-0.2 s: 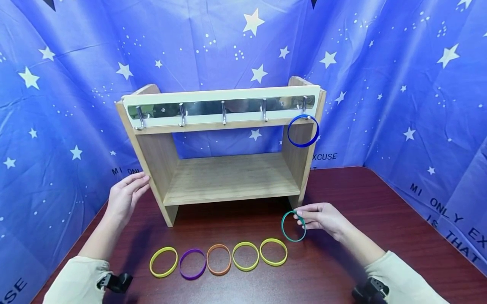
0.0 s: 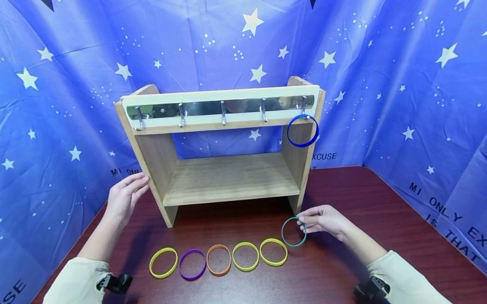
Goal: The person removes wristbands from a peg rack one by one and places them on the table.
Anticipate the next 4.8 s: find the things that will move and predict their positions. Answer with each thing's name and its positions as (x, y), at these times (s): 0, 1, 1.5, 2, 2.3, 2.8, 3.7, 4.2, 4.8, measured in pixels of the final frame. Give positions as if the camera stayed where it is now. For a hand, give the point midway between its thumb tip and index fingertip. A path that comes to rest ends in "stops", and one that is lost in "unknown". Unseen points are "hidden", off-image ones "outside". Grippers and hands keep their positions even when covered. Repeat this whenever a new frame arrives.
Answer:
teal wristband: (294, 232) (299, 243) stops
right hand: (302, 222) (308, 236) (309, 226) (309, 204) (307, 188) (307, 166) (317, 142) (319, 140) (323, 135)

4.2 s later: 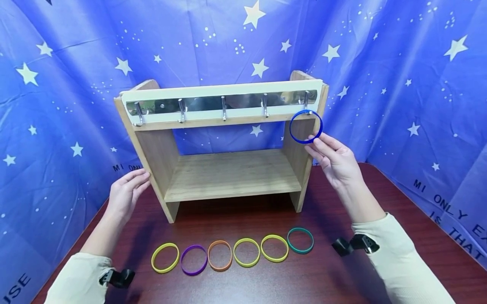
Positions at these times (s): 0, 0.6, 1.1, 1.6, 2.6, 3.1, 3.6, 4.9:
blue wristband: (306, 127) (308, 126) (311, 128) (308, 142) (310, 174) (313, 191) (319, 213) (328, 238)
right hand: (321, 137) (325, 131) (327, 131) (326, 140) (327, 170) (328, 185) (331, 205) (338, 231)

